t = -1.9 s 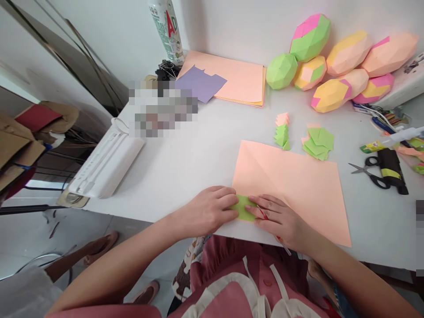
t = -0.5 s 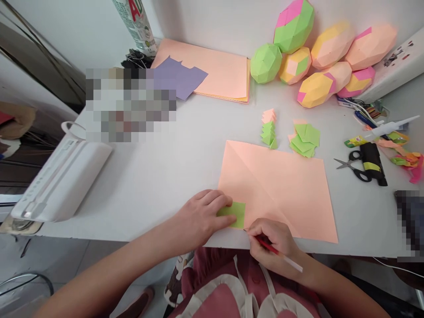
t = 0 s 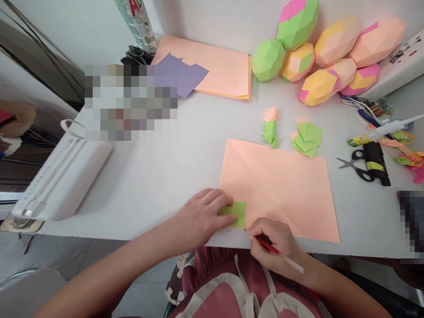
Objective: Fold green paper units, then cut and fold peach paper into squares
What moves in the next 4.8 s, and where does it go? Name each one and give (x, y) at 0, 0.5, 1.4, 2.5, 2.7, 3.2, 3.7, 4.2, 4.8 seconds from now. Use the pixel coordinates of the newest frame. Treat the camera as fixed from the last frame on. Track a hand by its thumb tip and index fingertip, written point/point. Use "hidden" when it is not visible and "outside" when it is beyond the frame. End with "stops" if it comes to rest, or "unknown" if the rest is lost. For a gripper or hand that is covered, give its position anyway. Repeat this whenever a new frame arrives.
small green paper rectangle: (233, 214) (233, 214) (257, 218) (262, 220) stops
thin red pen: (275, 251) (277, 248) (293, 251) (298, 248) stops
left hand: (222, 216)/(234, 218) (222, 217)/(235, 218) (225, 212)/(239, 208) (246, 233)/(253, 234) (246, 232)/(253, 232) (243, 229)/(253, 233) (242, 228)/(250, 233) (243, 229)/(249, 234) (240, 225)/(250, 235)
right hand: (255, 237)/(253, 242) (254, 235)/(254, 243) (277, 236)/(264, 233) (280, 232)/(270, 231) (279, 231)/(270, 230) (280, 231)/(269, 230) (281, 231)/(269, 231) (282, 231)/(270, 230) (282, 229)/(270, 226)

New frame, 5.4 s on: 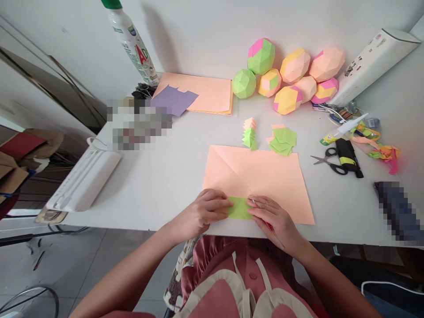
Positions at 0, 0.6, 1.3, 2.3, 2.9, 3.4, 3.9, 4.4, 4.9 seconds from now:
thin red pen: (270, 227) (270, 226) (269, 225) (269, 225) (287, 220) (282, 237) stops
left hand: (221, 213)/(230, 222) (221, 212)/(230, 221) (221, 212)/(230, 219) (230, 214)/(235, 218) (240, 214)/(250, 217) stops
right hand: (256, 216)/(245, 212) (256, 216)/(245, 212) (255, 216)/(246, 213) (255, 215)/(245, 212) (274, 213)/(259, 208) (264, 224)/(267, 231) stops

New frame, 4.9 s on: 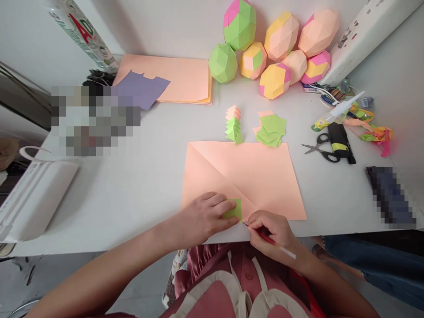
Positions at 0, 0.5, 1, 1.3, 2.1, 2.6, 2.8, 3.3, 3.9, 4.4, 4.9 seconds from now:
small green paper rectangle: (231, 209) (226, 211) (190, 218) (201, 210) (251, 168) (248, 167) (247, 165) (247, 163) stops
creased peach paper sheet: (240, 178) (237, 181) (204, 189) (207, 190) (200, 189) stops
thin red pen: (270, 239) (304, 223) (261, 244) (266, 244) (281, 199) (268, 178) (268, 175) (269, 164) (265, 167) (266, 169) (275, 171)
left hand: (223, 220)/(239, 220) (214, 209)/(232, 197) (173, 221)/(198, 210) (192, 202)/(203, 184) (242, 163)/(243, 161) (240, 175)/(248, 163) (241, 185)/(250, 167) (242, 189)/(251, 166) (244, 187)/(251, 166) (243, 187)/(250, 169) (247, 187)/(250, 170)
right hand: (252, 227)/(254, 237) (284, 209)/(277, 205) (248, 231)/(233, 230) (253, 232)/(239, 230) (270, 191)/(258, 186) (266, 173)/(253, 172) (265, 172)/(253, 168) (266, 176)/(256, 169) (266, 174)/(255, 167) (266, 175)/(255, 169) (269, 171)/(259, 163)

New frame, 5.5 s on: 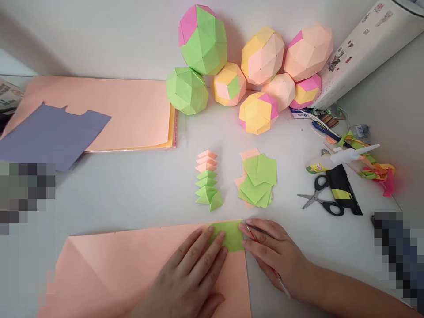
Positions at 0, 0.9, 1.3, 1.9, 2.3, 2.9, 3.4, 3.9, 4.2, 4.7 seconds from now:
small green paper rectangle: (227, 236) (225, 237) (219, 236) (219, 237) (218, 238) (227, 236) outside outside outside outside
creased peach paper sheet: (150, 285) (150, 285) (150, 285) (150, 285) (150, 285) (150, 285) (150, 285) (150, 285) (150, 285) (141, 315)
thin red pen: (266, 259) (236, 239) (236, 232) (235, 234) (235, 234) (260, 242) outside outside outside outside
left hand: (227, 291)/(229, 253) outside/(228, 247) outside/(226, 242) outside/(225, 242) outside/(225, 243) (226, 317)/(225, 249) (214, 295)/(210, 248) (196, 280)/(200, 249) outside/(225, 303) outside/(227, 311)
right hand: (256, 252)/(242, 243) (214, 229)/(206, 238) (214, 228)/(219, 233) (213, 227)/(217, 234) (213, 228)/(217, 235) (233, 226)/(220, 224) outside outside outside outside

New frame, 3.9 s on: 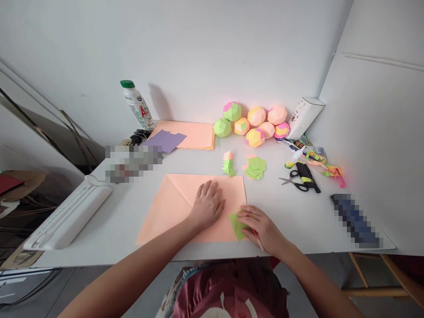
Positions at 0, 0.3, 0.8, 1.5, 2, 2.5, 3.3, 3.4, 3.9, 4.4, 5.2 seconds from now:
creased peach paper sheet: (197, 206) (197, 206) (193, 216) (197, 207) stops
thin red pen: (253, 231) (254, 230) (258, 242) (255, 240) (252, 233) (253, 232) (258, 228) (258, 229) (260, 230) stops
left hand: (222, 200)/(223, 193) (227, 220)/(235, 213) (227, 224)/(236, 215) (227, 236)/(232, 235) (228, 236)/(234, 229) (227, 238)/(235, 229) (226, 234)/(238, 225) (226, 234)/(237, 227) (226, 233)/(233, 232) stops
right hand: (244, 229)/(236, 227) (247, 224)/(236, 225) (250, 230)/(239, 233) (248, 234)/(237, 232) (245, 222)/(237, 216) (240, 235)/(236, 224) (246, 226)/(239, 222) stops

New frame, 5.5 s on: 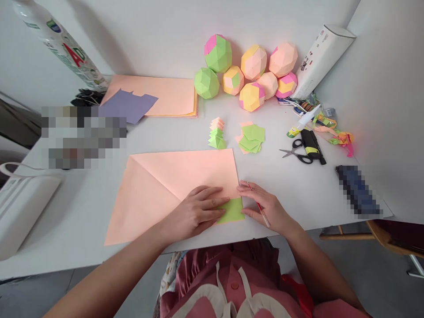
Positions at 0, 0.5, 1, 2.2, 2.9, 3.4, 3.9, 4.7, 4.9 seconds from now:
thin red pen: (260, 207) (259, 206) (259, 207) (259, 207) (259, 207) (259, 207) (260, 207) (241, 232) (240, 232)
right hand: (243, 210)/(237, 194) (243, 210)/(237, 195) (243, 210)/(237, 196) (244, 211)/(238, 197) (244, 210)/(237, 197) (244, 211)/(238, 198) (246, 211)/(239, 198) (226, 226)/(229, 233) (226, 225)/(228, 233)

